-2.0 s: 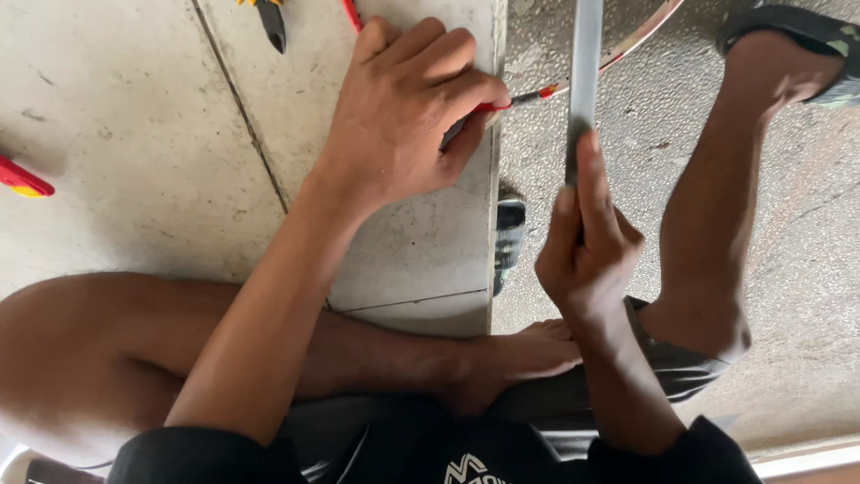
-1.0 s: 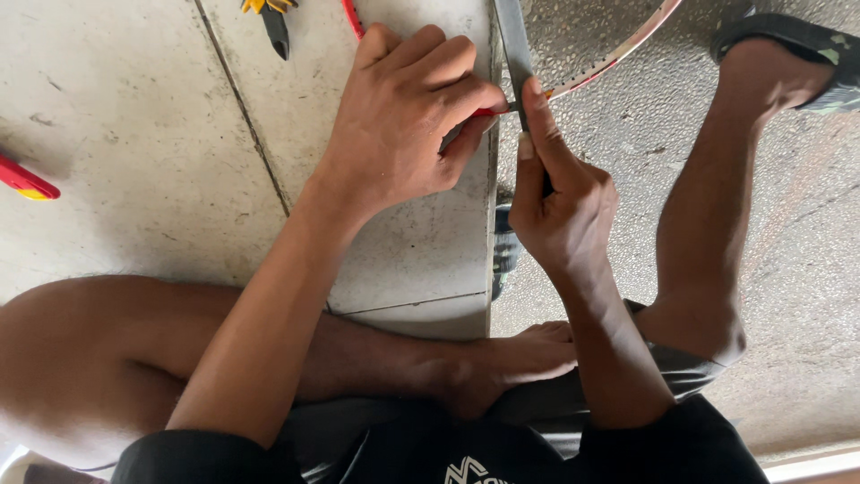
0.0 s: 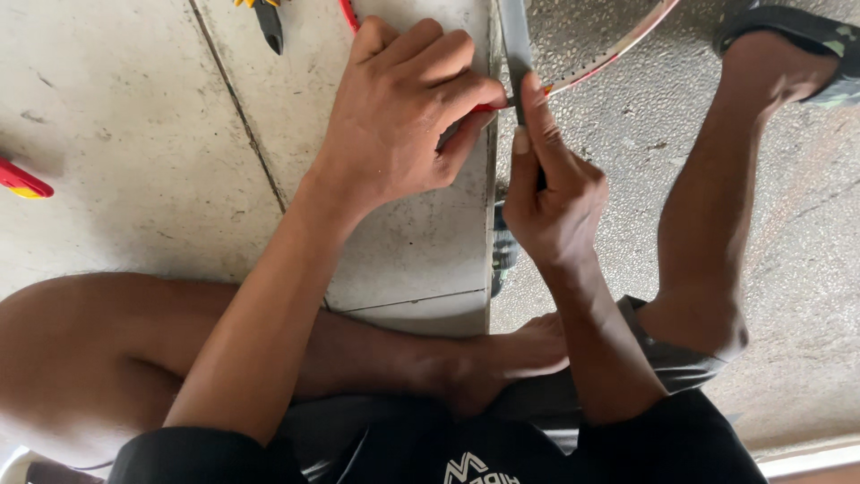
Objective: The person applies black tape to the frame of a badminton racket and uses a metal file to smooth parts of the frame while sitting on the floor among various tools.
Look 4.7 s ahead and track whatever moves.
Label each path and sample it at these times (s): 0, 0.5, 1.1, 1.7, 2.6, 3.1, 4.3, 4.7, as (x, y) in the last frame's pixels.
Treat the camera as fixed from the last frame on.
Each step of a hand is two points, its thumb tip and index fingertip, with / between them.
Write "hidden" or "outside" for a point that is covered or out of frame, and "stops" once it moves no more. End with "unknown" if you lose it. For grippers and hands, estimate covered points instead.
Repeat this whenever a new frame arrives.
red and white badminton racket: (556, 87) (544, 93) (530, 97) (531, 95) (532, 99) (535, 159) (479, 85) (510, 34)
flat metal file: (517, 56) (526, 132) (569, 63) (636, 96) (688, 71) (789, 117) (634, 120) (510, 131)
left hand: (478, 99)/(486, 102) (483, 95)/(486, 106) (481, 103)/(482, 107) (497, 99)/(487, 100) (483, 75)/(481, 94) (419, 43)/outside outside/(279, 31) outside/(310, 9)
right hand: (526, 137)/(532, 91) (533, 205)/(537, 175) (548, 158)/(569, 116) (590, 197)/(621, 156) (583, 110)/(601, 127) (639, 102)/(651, 126) (581, 219)/(621, 162) (514, 221)/(529, 178)

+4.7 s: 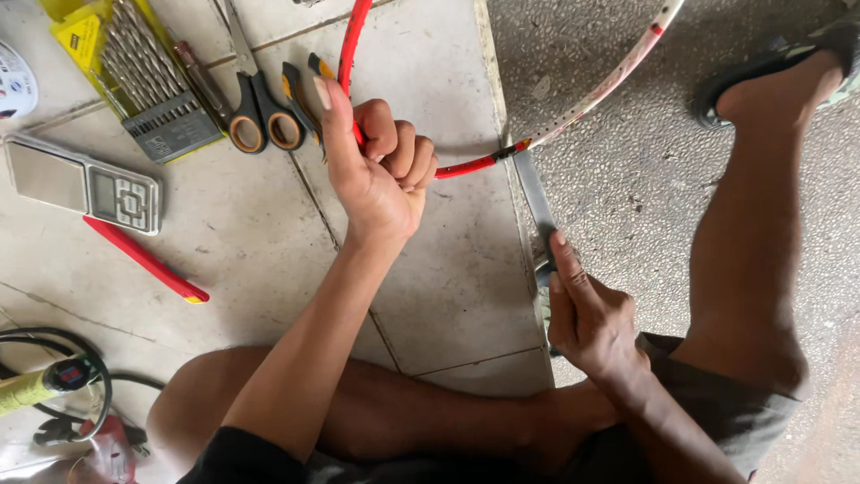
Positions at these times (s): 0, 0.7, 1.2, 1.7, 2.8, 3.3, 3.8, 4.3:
red and white badminton racket: (511, 149) (513, 136) (507, 139) (505, 140) (511, 132) (515, 131) (509, 133) (507, 132)
flat metal file: (537, 204) (520, 195) (500, 131) (532, 197) (523, 187) (498, 125) (556, 167) (514, 175)
left hand: (323, 88)/(369, 158) (318, 78)/(367, 150) (337, 91)/(373, 156) (319, 89)/(363, 155) (328, 113)/(375, 172) (327, 111)/(372, 166) (335, 131)/(381, 180) (345, 138)/(383, 188)
right hand: (556, 280)/(560, 242) (541, 254)/(534, 220) (531, 209)/(515, 166) (557, 272)/(552, 234) (550, 251)/(533, 206) (532, 206)/(513, 153) (575, 250)/(569, 200) (541, 245)/(523, 201)

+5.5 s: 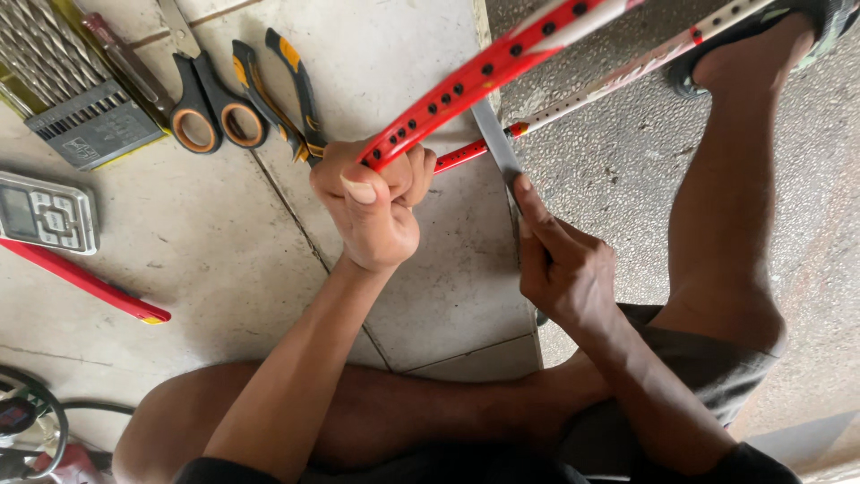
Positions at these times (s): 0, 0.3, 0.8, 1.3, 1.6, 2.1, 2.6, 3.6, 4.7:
flat metal file: (500, 148) (471, 77) (519, 187) (490, 115) (516, 62) (518, 197) (483, 104) (475, 99) (492, 111)
left hand: (354, 177)/(382, 204) (373, 190)/(392, 215) (363, 197)/(380, 216) (347, 192)/(379, 210) (366, 204)/(388, 220) (380, 225)/(399, 221) (428, 258)/(407, 237) (377, 242)/(396, 219) (397, 274)/(390, 231)
right hand: (535, 225)/(516, 182) (522, 182)/(499, 128) (554, 258)/(539, 215) (528, 195)/(509, 139) (548, 195)/(535, 138) (542, 257)/(529, 214) (521, 203)/(501, 146) (517, 196)/(497, 139) (519, 200)/(506, 142)

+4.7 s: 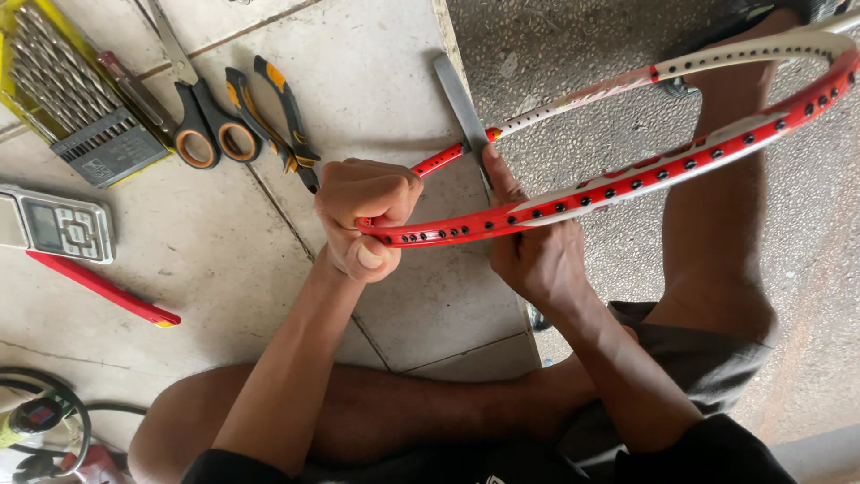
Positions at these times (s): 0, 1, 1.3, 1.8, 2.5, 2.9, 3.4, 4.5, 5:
red and white badminton racket: (494, 133) (485, 133) (481, 129) (475, 130) (471, 133) (472, 134) (469, 131) (493, 114) (481, 117)
flat metal file: (468, 118) (459, 107) (489, 174) (491, 173) (478, 155) (452, 102) (522, 174) (502, 153) (472, 117)
left hand: (373, 267)/(375, 233) (374, 267)/(383, 251) (377, 279)/(380, 253) (390, 276)/(384, 252) (414, 275)/(384, 253) (434, 296)/(382, 258) (444, 310)/(388, 265) (454, 319)/(391, 257) (441, 309)/(384, 247)
right hand: (499, 201)/(481, 147) (495, 193)/(476, 147) (522, 247)/(509, 204) (522, 251)/(509, 209) (506, 231)/(487, 182) (492, 193)/(470, 144) (545, 253)/(543, 215) (531, 228)/(525, 189) (512, 198)/(496, 157)

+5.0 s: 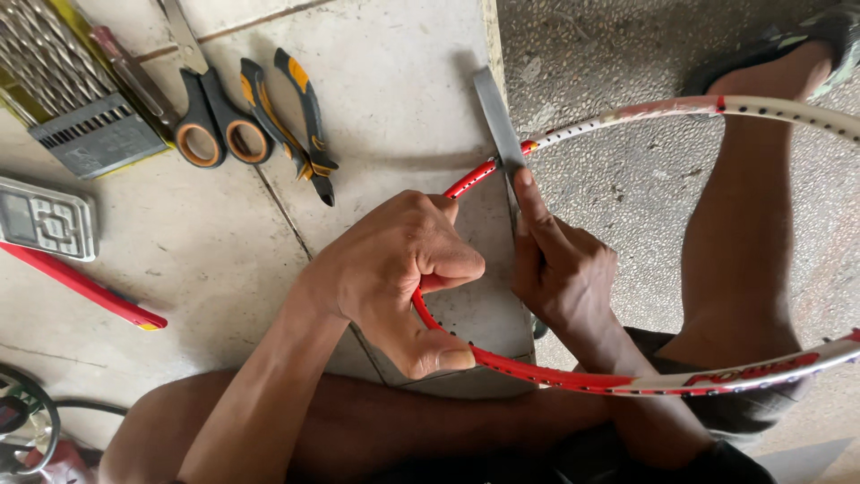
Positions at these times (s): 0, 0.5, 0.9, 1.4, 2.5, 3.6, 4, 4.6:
red and white badminton racket: (529, 147) (547, 146) (529, 151) (553, 145) (534, 142) (532, 145) (548, 143) (528, 146)
flat metal file: (503, 132) (538, 188) (509, 182) (507, 101) (502, 142) (494, 137) (497, 97) (512, 174)
left hand: (465, 351)/(409, 279) (473, 362)/(414, 283) (475, 360)/(412, 281) (485, 357)/(418, 283) (470, 359)/(419, 284) (491, 387)/(436, 309) (495, 386)/(437, 314) (487, 385)/(432, 295)
right hand: (534, 221)/(524, 178) (555, 275)/(561, 230) (532, 255)/(530, 210) (532, 205)/(535, 149) (539, 228)/(533, 181) (537, 224)/(527, 178) (537, 202)/(536, 152) (537, 244)/(531, 210)

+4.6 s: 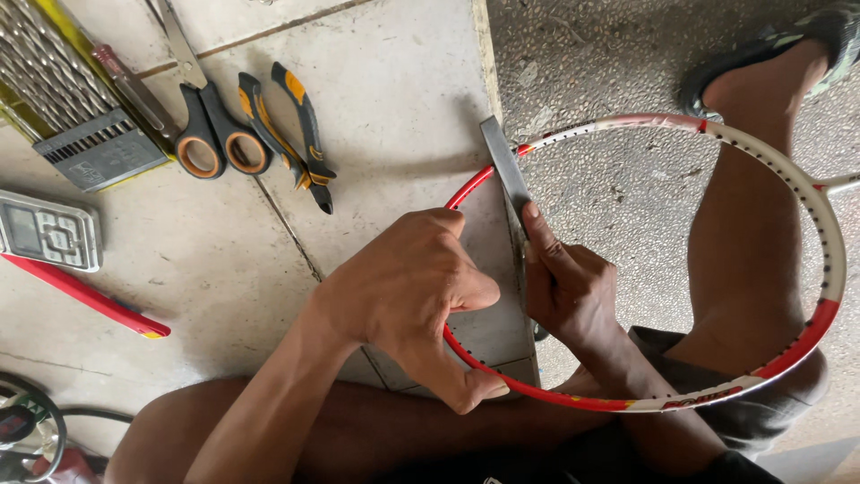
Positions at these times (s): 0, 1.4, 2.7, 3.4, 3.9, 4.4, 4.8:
red and white badminton racket: (524, 149) (525, 153) (551, 140) (532, 148) stops
flat metal file: (511, 176) (487, 123) (531, 137) (485, 119) (534, 192) (513, 162) (562, 145)
left hand: (488, 387)/(432, 298) (499, 380)/(435, 319) (488, 382)/(429, 310) (491, 372)/(436, 319) (491, 376)/(437, 316) (492, 376)/(437, 318) (493, 378)/(438, 305)
right hand: (537, 246)/(531, 212) (526, 212)/(515, 166) (559, 232)/(559, 189) (532, 210)/(517, 159) (563, 267)/(565, 224) (549, 240)/(539, 191) (572, 244)/(590, 199)

